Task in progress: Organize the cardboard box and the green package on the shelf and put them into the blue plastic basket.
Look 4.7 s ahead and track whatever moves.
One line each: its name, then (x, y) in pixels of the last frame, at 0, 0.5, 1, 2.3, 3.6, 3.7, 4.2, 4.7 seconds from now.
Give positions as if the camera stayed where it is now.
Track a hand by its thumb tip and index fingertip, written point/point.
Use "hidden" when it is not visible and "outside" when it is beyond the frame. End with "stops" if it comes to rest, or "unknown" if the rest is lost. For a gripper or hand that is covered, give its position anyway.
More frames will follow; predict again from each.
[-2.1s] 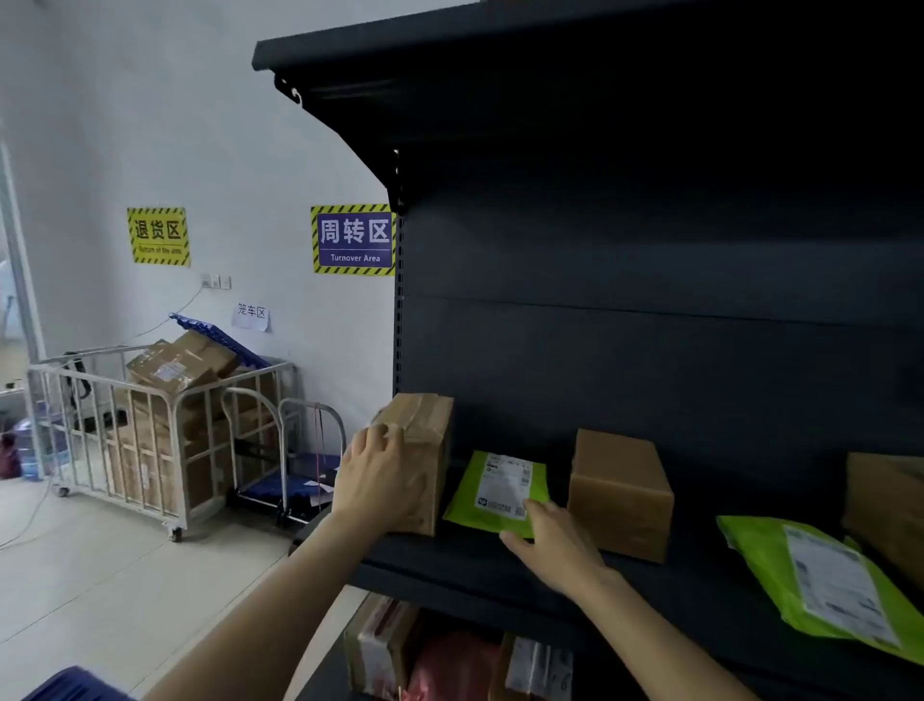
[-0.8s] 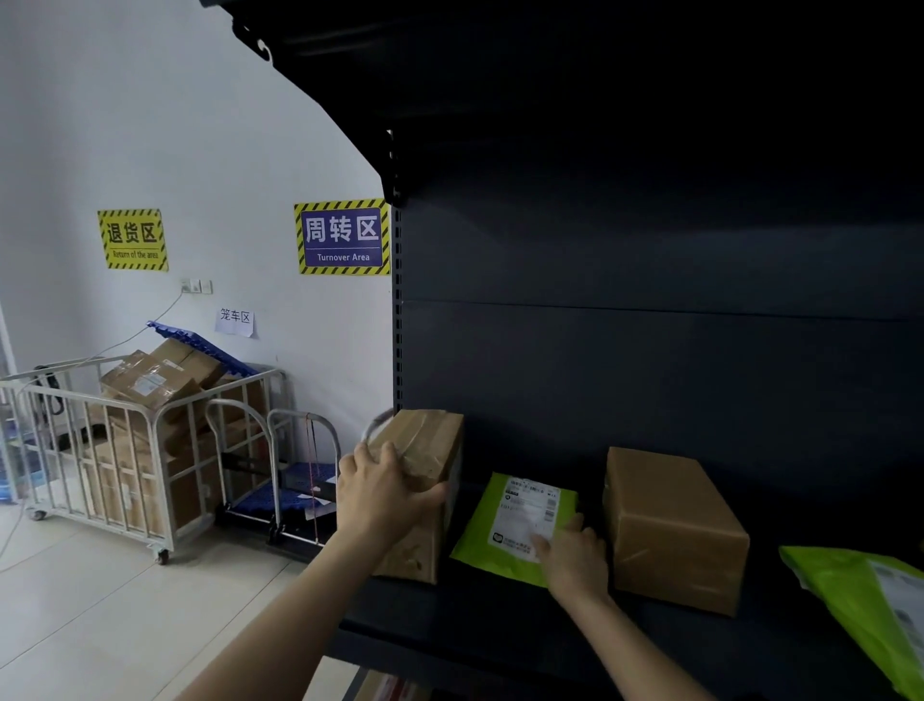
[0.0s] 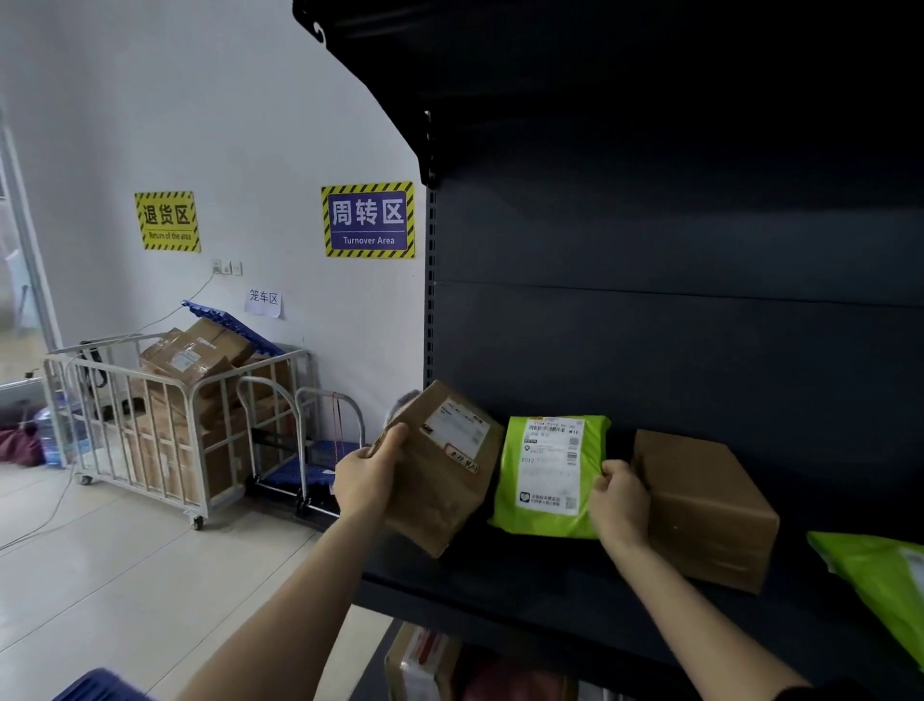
cardboard box with red-bordered sticker: (437, 467) (432, 485) (435, 483) (431, 453) (564, 482) (563, 478) (590, 476) (608, 491)
small green mailer bag: (550, 476) (539, 497) (532, 504) (520, 493) stops
small plain cardboard box with white label: (705, 507) (705, 507) (705, 507) (705, 507) (686, 491) (688, 492) (754, 512) (763, 520)
left hand: (405, 423)/(399, 457) (394, 461)/(392, 468) (394, 458)/(394, 463) (388, 513)/(399, 461) (526, 500)/(523, 468) (528, 496)/(525, 468) (560, 489)/(541, 462) (574, 495)/(569, 487)
right hand: (604, 478)/(602, 469) (589, 499)/(588, 487) (543, 496)/(562, 477) (461, 515)/(476, 470) (643, 497)/(704, 477) (643, 496)/(712, 477) (694, 542)/(749, 487) (714, 587)/(717, 517)

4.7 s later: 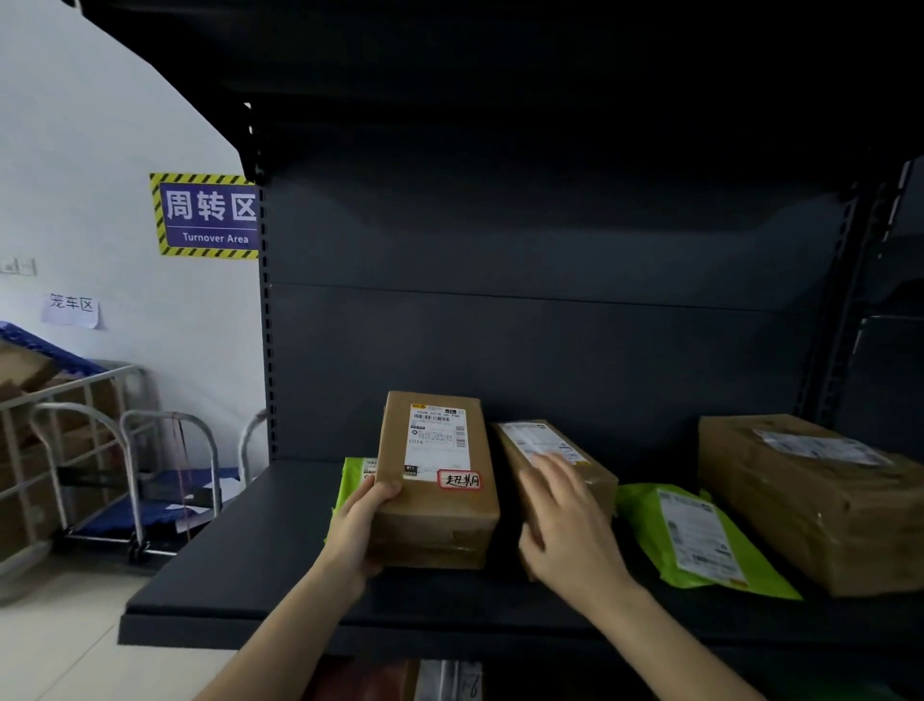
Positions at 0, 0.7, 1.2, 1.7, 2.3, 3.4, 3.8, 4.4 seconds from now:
cardboard box with red-bordered sticker: (435, 477) (449, 478) (437, 486) (438, 522) (491, 657) (693, 567) (653, 562) (675, 581)
small plain cardboard box with white label: (554, 481) (554, 488) (534, 493) (529, 472) stops
left hand: (402, 485)/(400, 478) (411, 491)/(411, 481) (396, 500)/(395, 479) (395, 551)/(390, 514) outside/(433, 658) (669, 589)/(647, 579) (621, 584)/(620, 579) (646, 599)/(628, 600)
right hand: (519, 545)/(522, 485) (572, 504)/(597, 490) (553, 468)/(564, 465) (567, 529)/(600, 493) (670, 694)/(695, 612) (788, 601)/(781, 573) (776, 584)/(738, 568) (798, 605)/(788, 619)

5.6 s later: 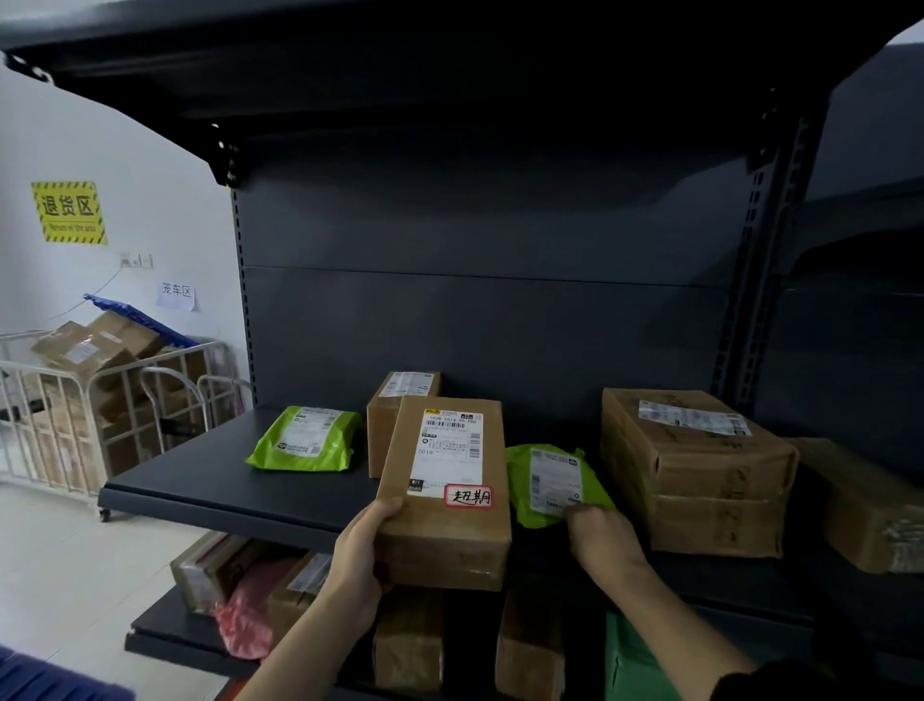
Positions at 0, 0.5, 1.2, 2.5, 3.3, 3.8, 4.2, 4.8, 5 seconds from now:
cardboard box with red-bordered sticker: (445, 491) (446, 498) (457, 461) (591, 446) (560, 441) (611, 448) (745, 504) outside outside
green mailer bag with long label: (554, 483) (569, 527) (561, 514) (587, 528) stops
large taped cardboard box: (696, 468) (696, 468) (696, 468) (723, 451) (701, 458) (717, 476) stops
left hand: (406, 498)/(412, 503) (405, 508)/(410, 511) (409, 471)/(416, 472) (559, 459)/(557, 458) (523, 461)/(522, 460) (561, 469)/(567, 464) (674, 533)/(684, 521) (917, 595)/(857, 557) outside
right hand: (588, 527)/(575, 529) (616, 657)/(599, 619) (602, 532)/(601, 521) (812, 486)/(805, 468) (772, 455)/(772, 453) (814, 515)/(825, 481) outside outside outside

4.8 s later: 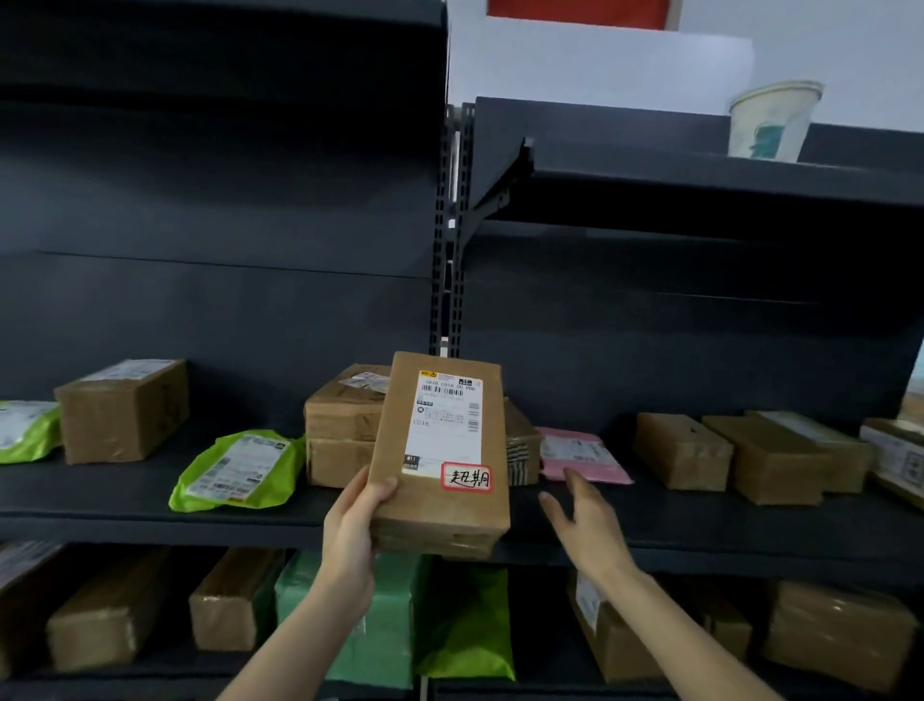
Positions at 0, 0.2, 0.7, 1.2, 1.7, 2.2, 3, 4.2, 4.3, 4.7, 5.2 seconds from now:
cardboard box with red-bordered sticker: (440, 452) (475, 465) (447, 464) (424, 468) (452, 463) (497, 478) (494, 484) (501, 475) (501, 476) (514, 476) (534, 478)
narrow box with striped tape and blue-bordered sticker: (521, 441) (521, 441) (521, 441) (497, 432) (526, 456) (577, 475) (571, 474) (583, 489) (587, 490) (592, 468) (606, 476)
left hand: (394, 478)/(391, 463) (433, 491)/(425, 469) (408, 482)/(389, 462) (380, 475)/(365, 459) (407, 483)/(392, 465) (458, 482)/(457, 479) (457, 479)/(463, 487) (460, 495)/(451, 477) (460, 494)/(451, 477) (474, 498)/(467, 483) (504, 512)/(494, 488)
right hand: (540, 492)/(563, 462) (556, 493)/(573, 460) (536, 470)/(542, 448) (474, 439)/(513, 417) (531, 455)/(541, 447) (610, 457)/(602, 469) (596, 453)/(599, 451) (577, 511)/(616, 479) (591, 509)/(627, 477) (633, 504)/(631, 485) (650, 528)/(648, 485)

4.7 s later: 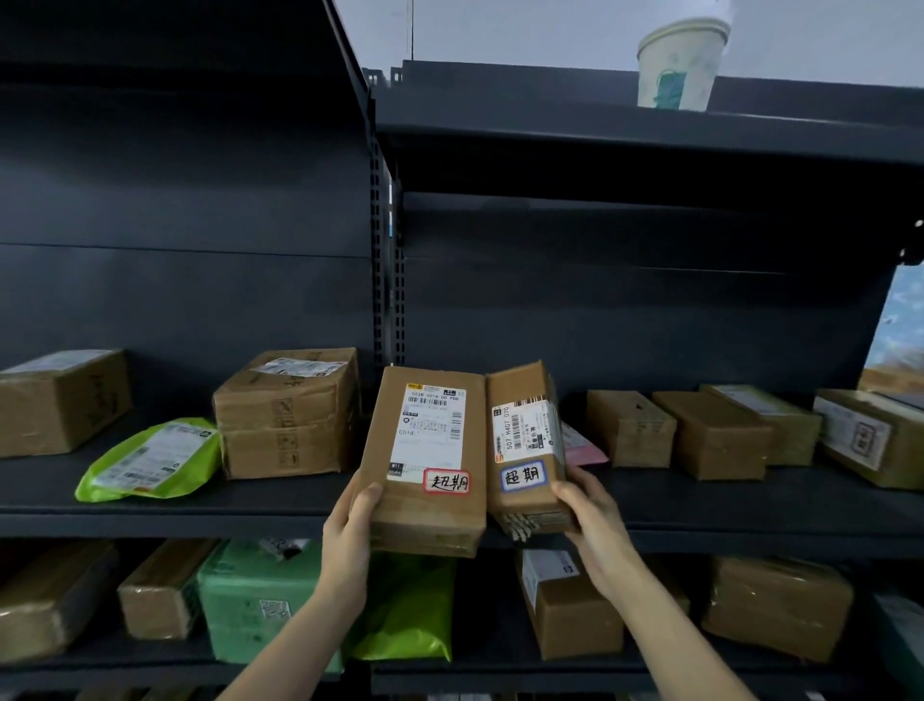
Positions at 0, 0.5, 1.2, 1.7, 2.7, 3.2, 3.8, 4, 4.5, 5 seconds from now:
cardboard box with red-bordered sticker: (426, 458) (445, 460) (409, 453) (219, 485) hidden hidden hidden hidden hidden hidden
narrow box with striped tape and blue-bordered sticker: (525, 448) (544, 456) (513, 434) (359, 434) outside hidden hidden hidden hidden outside
left hand: (379, 482)/(379, 467) (406, 496)/(406, 472) (380, 511)/(353, 456) (203, 560)/(139, 500) unknown
right hand: (545, 484)/(549, 464) (564, 508)/(567, 464) (525, 486)/(537, 435) (373, 495)/(398, 429) outside unknown

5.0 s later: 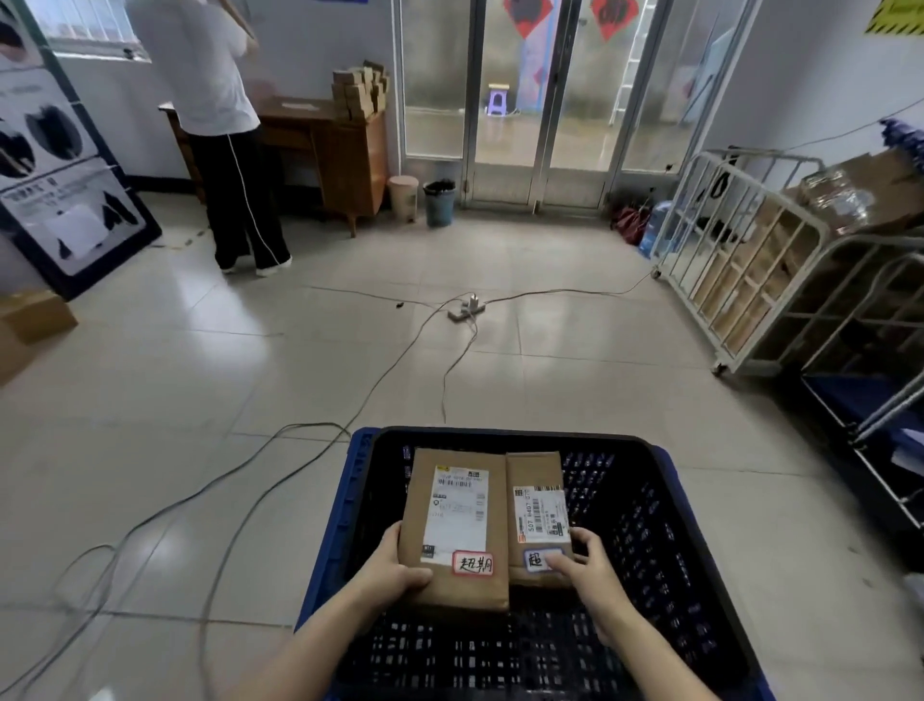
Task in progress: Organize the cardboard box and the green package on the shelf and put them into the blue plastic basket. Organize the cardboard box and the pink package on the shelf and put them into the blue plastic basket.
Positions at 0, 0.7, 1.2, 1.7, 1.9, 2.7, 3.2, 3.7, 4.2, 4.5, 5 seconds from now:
cardboard box with red-bordered sticker: (455, 529) (433, 547) (430, 541) (430, 542) (433, 544) (433, 544) (433, 544) hidden hidden hidden hidden
narrow box with striped tape and blue-bordered sticker: (537, 517) (494, 536) (487, 547) (490, 543) (490, 540) (490, 540) (490, 540) hidden hidden hidden hidden
left hand: (430, 581)/(411, 523) (408, 600)/(395, 550) (434, 578)/(399, 547) (428, 568)/(406, 516) (435, 552)/(416, 503) (612, 620)/(604, 521) outside unknown
right hand: (542, 559)/(559, 536) (502, 579)/(513, 541) (499, 593)/(506, 552) (504, 570)/(524, 538) (514, 560)/(539, 524) (681, 665)/(734, 594) outside unknown

